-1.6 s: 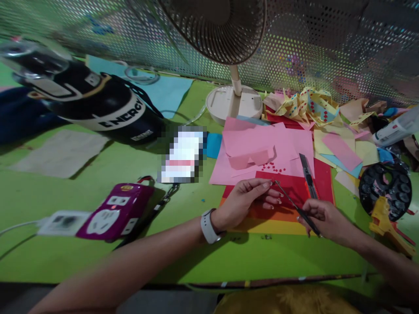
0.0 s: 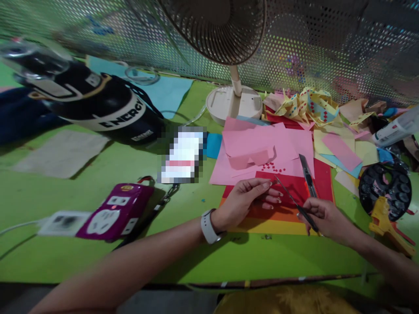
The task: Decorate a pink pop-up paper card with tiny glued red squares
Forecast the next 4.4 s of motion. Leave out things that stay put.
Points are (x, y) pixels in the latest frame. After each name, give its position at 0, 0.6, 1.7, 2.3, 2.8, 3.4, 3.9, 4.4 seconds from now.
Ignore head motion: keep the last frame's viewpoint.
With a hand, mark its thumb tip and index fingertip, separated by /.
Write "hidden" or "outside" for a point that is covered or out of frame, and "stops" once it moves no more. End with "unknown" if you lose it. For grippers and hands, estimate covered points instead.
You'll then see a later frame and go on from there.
right hand: (296, 216)/(303, 219) (295, 220)/(304, 221) (294, 223)/(302, 222) (293, 226)/(303, 222) (295, 220)/(304, 219) (297, 218)/(303, 220) (293, 225)/(302, 221) (295, 221)/(302, 221)

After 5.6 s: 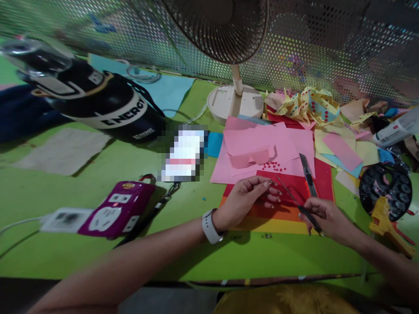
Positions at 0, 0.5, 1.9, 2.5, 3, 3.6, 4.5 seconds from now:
black-handled scissors: (301, 208) (297, 210) (303, 204) (322, 184) (324, 167) (319, 171) hidden
pink folded pop-up card: (251, 154) (251, 154) (251, 154) (251, 154) (251, 154) (251, 141) (298, 192)
left hand: (273, 182)/(273, 187) (275, 186)/(275, 190) (278, 193)/(277, 197) (285, 241)/(282, 249) (261, 165)/(264, 150) (243, 151)/(236, 155) (282, 199)/(274, 201)
right hand: (295, 218)/(305, 219) (291, 227)/(303, 223) (297, 213)/(307, 215) (318, 198)/(321, 196) (324, 174)/(327, 178) (319, 175)/(319, 176) (380, 223)/(386, 208)

